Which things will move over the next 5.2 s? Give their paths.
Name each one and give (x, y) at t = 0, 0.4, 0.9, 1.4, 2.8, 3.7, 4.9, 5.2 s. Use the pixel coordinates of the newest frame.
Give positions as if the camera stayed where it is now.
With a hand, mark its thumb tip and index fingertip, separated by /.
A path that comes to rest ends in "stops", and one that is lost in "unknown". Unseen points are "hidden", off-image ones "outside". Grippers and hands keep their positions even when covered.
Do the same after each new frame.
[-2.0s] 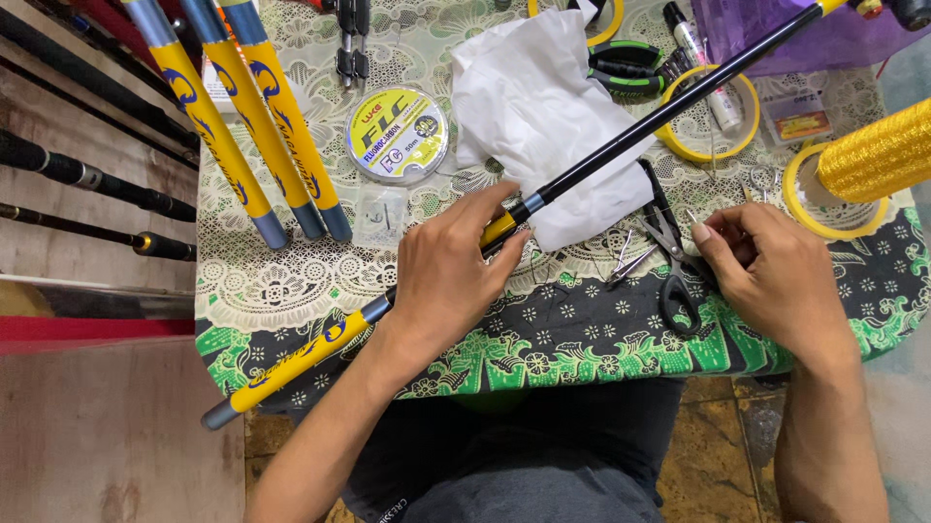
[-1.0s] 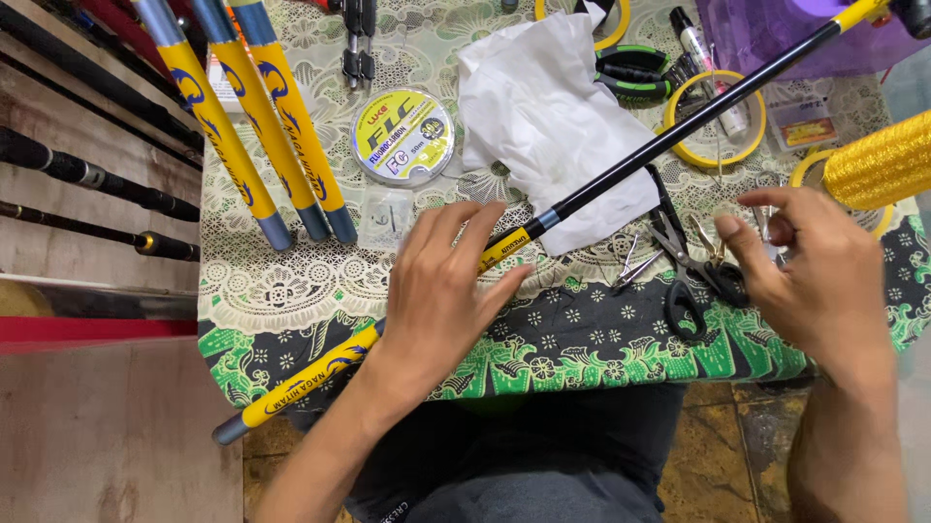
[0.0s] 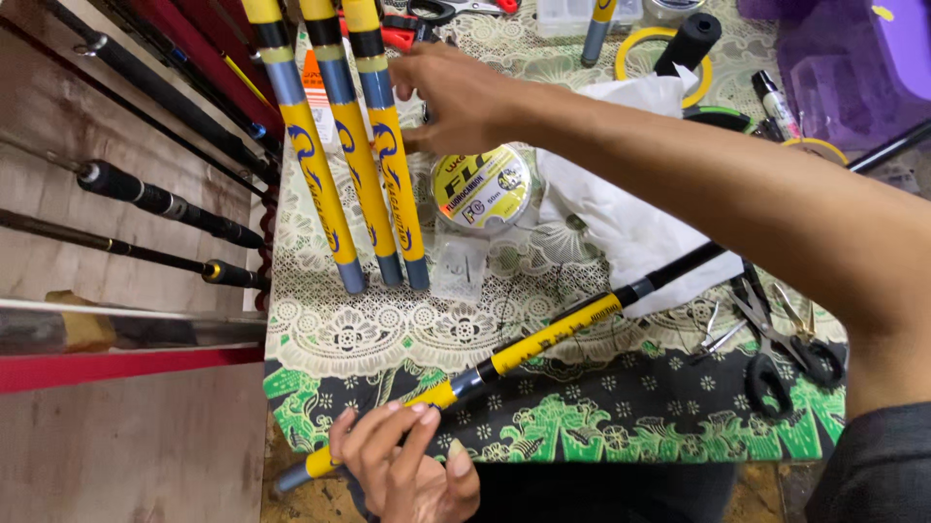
small white glue bottle: hidden hidden (435, 94) (625, 378) (572, 279) (545, 225) (534, 221) (534, 221)
small white glue cap: hidden hidden (428, 39) (648, 327) (480, 477) (518, 434) stops
left hand: (453, 451)/(437, 419) (452, 448)/(431, 418) (456, 449)/(434, 420) (530, 467)/(508, 380) (481, 502)/(474, 455) (532, 432)/(525, 410) stops
right hand: (400, 142)/(402, 104) (363, 138)/(356, 117) (413, 90)/(444, 110) (642, 401)/(589, 373) (561, 305)/(546, 298) (537, 242)/(566, 239) (527, 238)/(567, 235) (528, 237)/(568, 232)

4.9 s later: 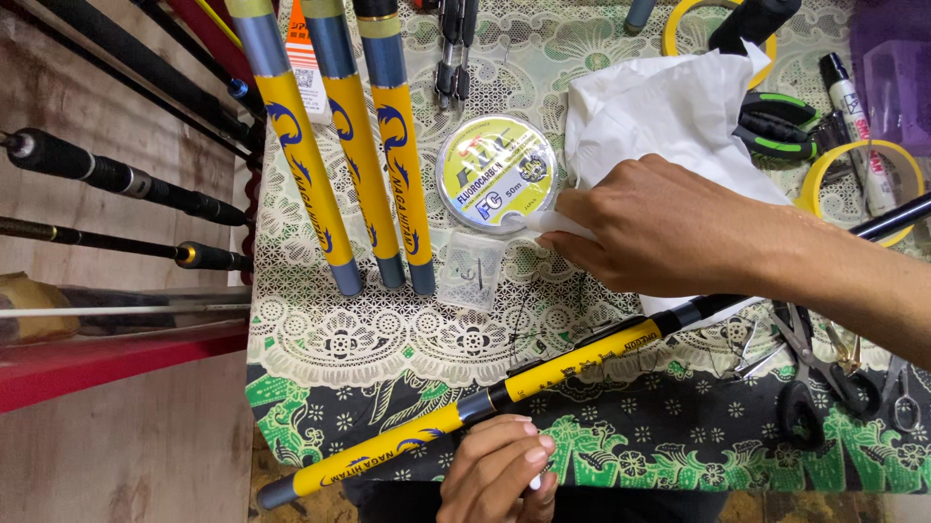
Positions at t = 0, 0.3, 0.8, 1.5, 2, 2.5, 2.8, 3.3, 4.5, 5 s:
small white glue bottle: (561, 224) (561, 224) (562, 225) (562, 224) (613, 228) (799, 447) (748, 446) (727, 454) (756, 470) (731, 494)
small white glue cap: (535, 481) (535, 481) (535, 481) (537, 480) (538, 482) (556, 487) (584, 489) (700, 498) (752, 485) (753, 496)
left hand: (551, 480)/(544, 449) (550, 481)/(543, 450) (548, 478)/(542, 449) (553, 481)/(546, 450) (553, 484)/(545, 455) (572, 494)/(564, 459) (597, 491)/(593, 460) (709, 510)/(708, 475) (756, 496)/(753, 455) (757, 500)/(748, 466)
right hand: (553, 244)/(600, 243) (554, 243)/(601, 240) (553, 242)/(601, 239) (551, 241)/(600, 240) (590, 257)/(613, 265) (788, 473)/(758, 425) (728, 451)/(728, 423) (704, 463)/(712, 427) (727, 484)/(724, 455) (703, 511)/(701, 482)

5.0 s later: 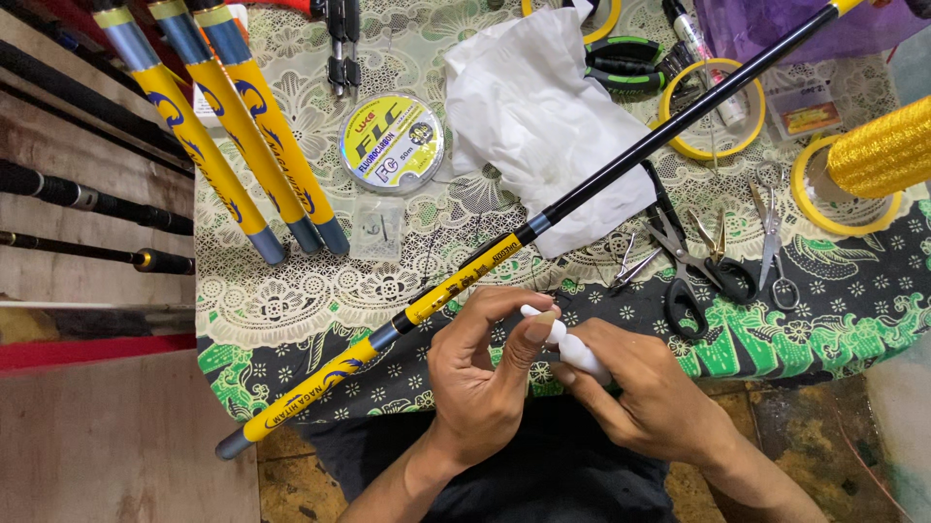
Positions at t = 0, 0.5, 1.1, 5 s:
small white glue cap: (544, 323) (553, 312) (559, 311) hidden
left hand: (538, 320)/(547, 306) (559, 317)/(563, 304) (570, 314)/(581, 321) (399, 440)/(397, 429)
right hand: (560, 373)/(559, 352) (574, 365)/(558, 323) (575, 363)/(561, 328) unknown

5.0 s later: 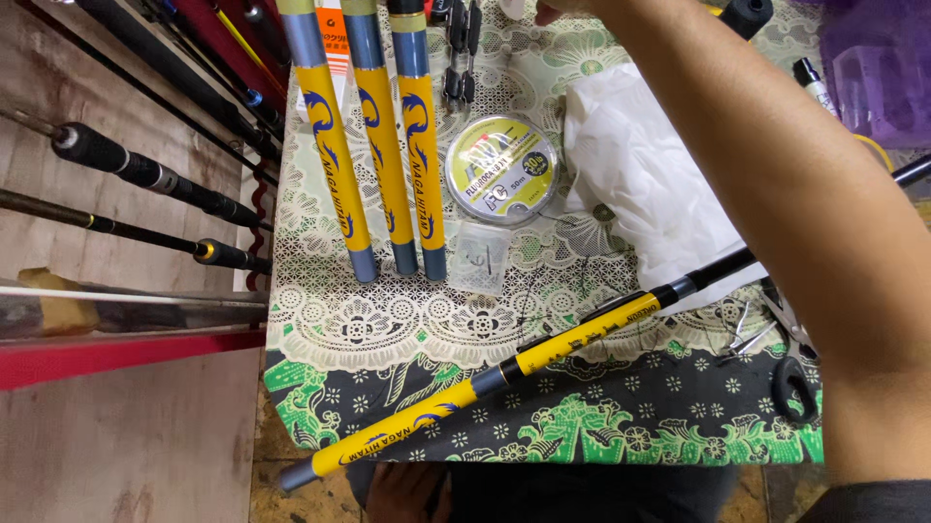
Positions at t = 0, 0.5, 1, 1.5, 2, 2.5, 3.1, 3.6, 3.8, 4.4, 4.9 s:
yellow and black fishing rod: (684, 288) (684, 288) (684, 288) (684, 288) (684, 288) (683, 292) (683, 296) (697, 294) (701, 300) (685, 319) (664, 369)
left hand: (448, 478)/(446, 465) (458, 479)/(457, 463) (467, 478)/(466, 467) (534, 509)/(533, 494) (676, 499)/(669, 470) (633, 362)/(608, 316) (645, 351)/(629, 315) (663, 353)/(648, 321) (673, 364)/(654, 330) (687, 405)/(654, 377) (674, 456)/(649, 411)

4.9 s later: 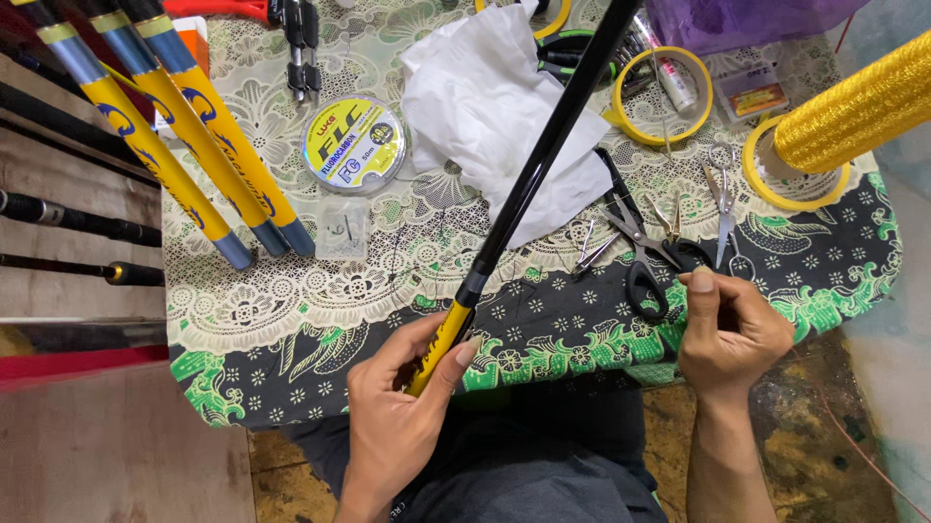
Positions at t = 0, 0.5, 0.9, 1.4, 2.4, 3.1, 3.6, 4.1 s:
yellow and black fishing rod: (474, 282) (478, 299) (479, 301) (495, 296) (486, 273) (471, 271) (417, 287) (387, 289)
left hand: (470, 349)/(458, 319) (477, 367)/(467, 332) (480, 366)/(470, 336) (496, 363)/(479, 331) (487, 334)/(470, 275) (470, 333)/(447, 268) (427, 349)/(401, 288) (406, 350)/(368, 291)
right hand: (704, 273)/(689, 277) (703, 272)/(688, 277) (701, 273)/(687, 276) (724, 276)/(709, 279) (559, 317)/(543, 325) (579, 327)/(571, 333) (662, 280)/(680, 244) (654, 296)/(670, 234)

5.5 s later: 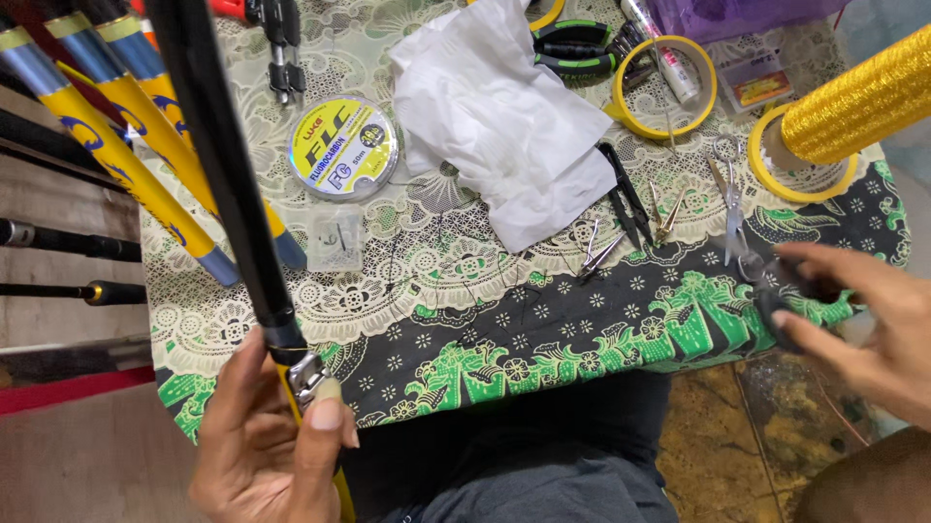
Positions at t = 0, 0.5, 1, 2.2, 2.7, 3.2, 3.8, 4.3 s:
yellow and black fishing rod: (282, 333) (287, 333) (317, 332) (473, 294) (458, 289) (449, 291) (440, 290) (440, 296)
black-handled scissors: (762, 279) (852, 250) (852, 232) (832, 232) stops
strand of gold thread: hidden hidden hidden hidden (518, 321) (529, 309) (541, 305) (539, 310)
left hand: (332, 397)/(252, 341) (334, 397)/(260, 339) (359, 396)/(291, 340) (483, 362)/(423, 296) (477, 355)/(432, 307) (457, 361)/(439, 329) (449, 342)/(412, 321) (459, 343)/(426, 315)
right hand: (784, 322)/(783, 245) (842, 288)/(876, 243) (818, 243)/(850, 243) (518, 361)/(498, 285) (572, 329)/(560, 336) (601, 314)/(594, 321) (616, 308)/(608, 311) (613, 313)/(607, 316)

